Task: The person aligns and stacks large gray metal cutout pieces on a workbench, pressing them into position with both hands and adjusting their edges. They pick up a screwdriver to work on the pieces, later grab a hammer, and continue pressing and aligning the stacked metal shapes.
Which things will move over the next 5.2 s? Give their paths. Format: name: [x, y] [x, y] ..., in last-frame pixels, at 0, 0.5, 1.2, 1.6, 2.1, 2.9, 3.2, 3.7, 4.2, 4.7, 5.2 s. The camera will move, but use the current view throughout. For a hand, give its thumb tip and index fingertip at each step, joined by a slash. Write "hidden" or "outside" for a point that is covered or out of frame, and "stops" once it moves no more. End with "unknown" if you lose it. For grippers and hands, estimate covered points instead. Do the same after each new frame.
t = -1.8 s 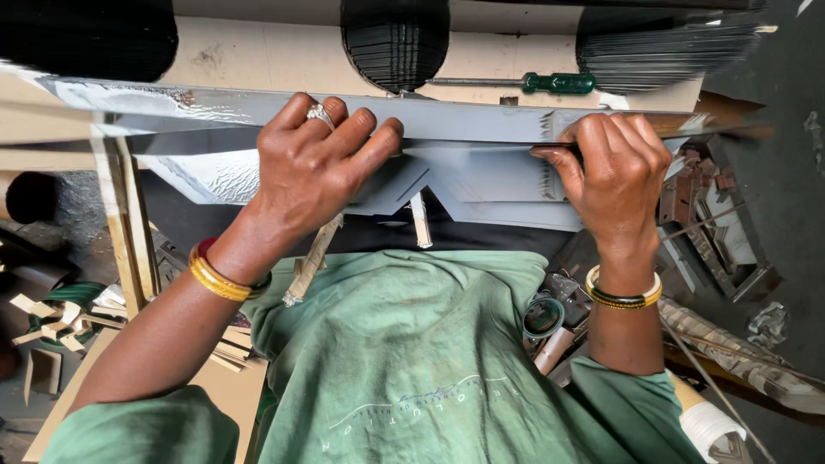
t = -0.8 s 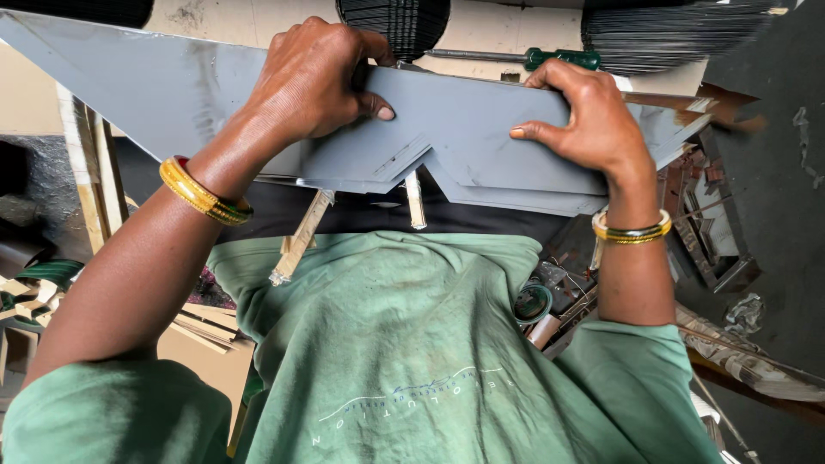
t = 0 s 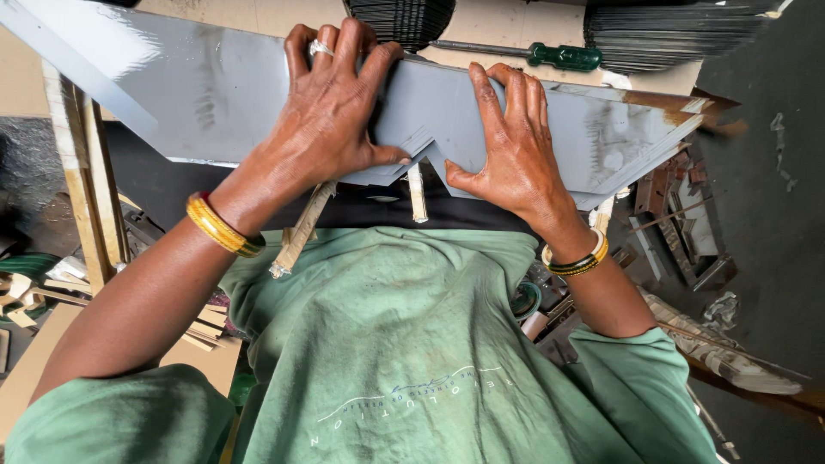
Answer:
bunch of gray notched metal sheets: [425, 110] [426, 111] [409, 117] [420, 103] [418, 105] [412, 106] [418, 103] [486, 148] [455, 136] [535, 162] [445, 142]
left hand: [400, 164]/[394, 50] [400, 170]/[393, 49] [493, 215]/[547, 125] [507, 211]/[567, 117] [514, 202]/[577, 108] [543, 208]/[614, 106] [568, 219]/[640, 123] [543, 235]/[610, 165] [541, 239]/[605, 160] [608, 297]/[777, 181] [523, 231]/[596, 173]
right hand: [452, 163]/[476, 66] [454, 168]/[482, 70] [664, 169]/[706, 143] [662, 138]/[688, 128] [694, 125]/[683, 106] [648, 126]/[647, 110] [655, 128]/[650, 113] [760, 201]/[738, 148] [683, 171]/[678, 135] [694, 164]/[695, 139] [680, 176]/[683, 154]

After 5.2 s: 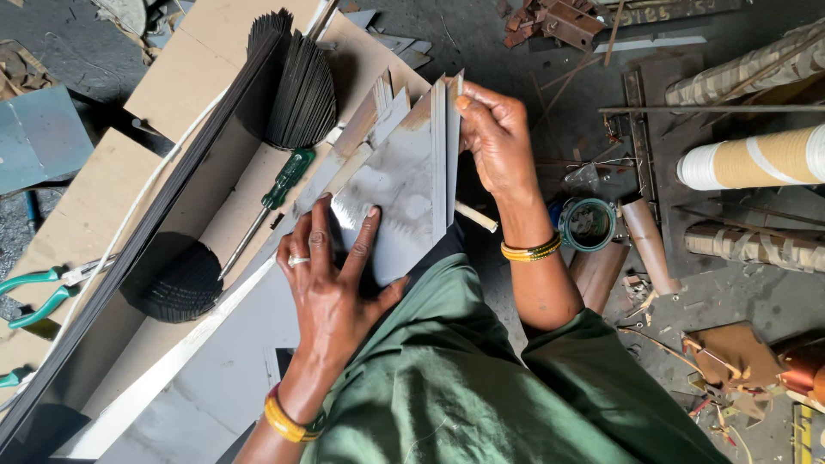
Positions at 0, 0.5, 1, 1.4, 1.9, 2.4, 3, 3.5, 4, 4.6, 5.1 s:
bunch of gray notched metal sheets: [264, 335] [265, 326] [280, 304] [282, 300] [285, 296] [296, 291] [307, 277] [323, 244] [320, 229] [324, 223] [309, 230]
left hand: [401, 286]/[373, 217] [409, 284]/[389, 213] [422, 275]/[405, 201] [427, 275]/[410, 198] [428, 272]/[410, 195] [428, 272]/[411, 193] [435, 264]/[420, 181] [448, 263]/[396, 145] [312, 330]/[219, 255] [299, 337]/[215, 257] [287, 304]/[213, 250]
right hand: [462, 99]/[445, 85] [473, 100]/[455, 83] [493, 94]/[473, 79] [497, 94]/[475, 76] [496, 96]/[475, 76] [497, 99]/[476, 78] [529, 103]/[502, 95] [498, 127]/[515, 83] [571, 55]/[561, 3] [539, 72]/[531, 33] [510, 64]/[507, 30]

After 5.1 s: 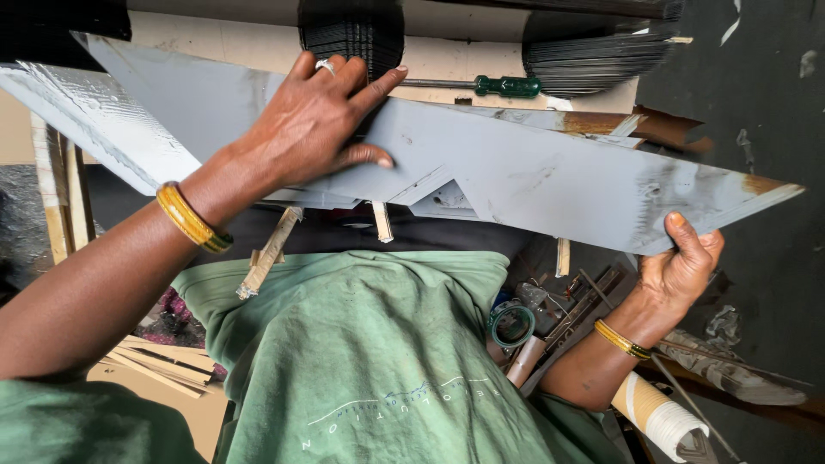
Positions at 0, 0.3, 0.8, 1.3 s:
bunch of gray notched metal sheets: [445, 144] [434, 140] [388, 149] [372, 151]
left hand: [383, 174]/[398, 73] [368, 140]/[351, 96] [308, 132]/[308, 128] [301, 146]/[307, 117]
right hand: [670, 218]/[691, 199] [658, 199]/[679, 168] [727, 210]/[821, 221] [493, 164]/[524, 149]

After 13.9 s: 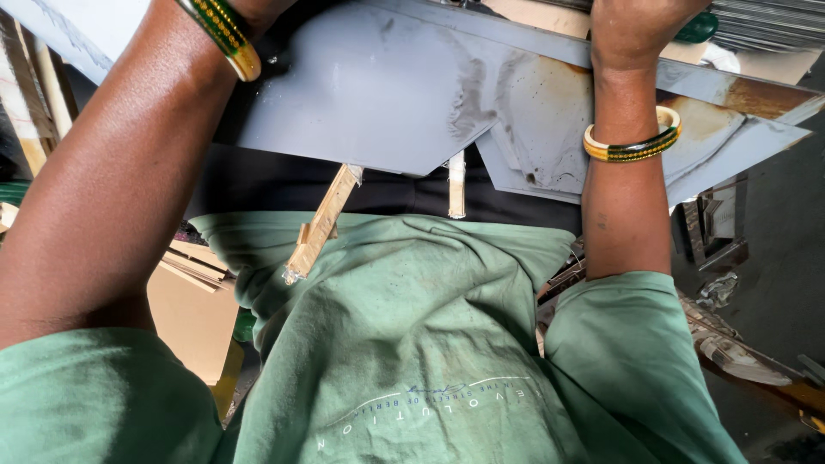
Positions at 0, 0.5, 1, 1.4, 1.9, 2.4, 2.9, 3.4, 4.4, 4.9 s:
green-handled screwdriver: [683, 26] [683, 26] [683, 26] [683, 26] outside outside outside hidden hidden hidden

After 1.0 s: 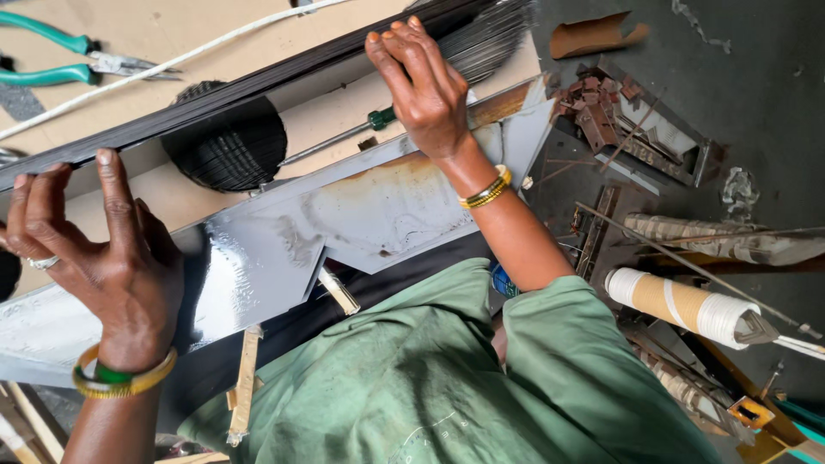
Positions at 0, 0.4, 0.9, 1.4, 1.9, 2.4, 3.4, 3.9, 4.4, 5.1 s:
green-handled screwdriver: [370, 122] [370, 122] [359, 97] [359, 89] [184, 180] hidden outside outside outside outside
left hand: [120, 237]/[115, 186] [146, 200]/[118, 141] [97, 149]/[58, 83] outside outside outside outside outside outside outside
right hand: [388, 57]/[371, 35] [410, 49]/[372, 18] [420, 78]/[406, 40] [434, 64]/[418, 31] [261, 149]/[252, 127] outside outside outside outside outside/[9, 317]

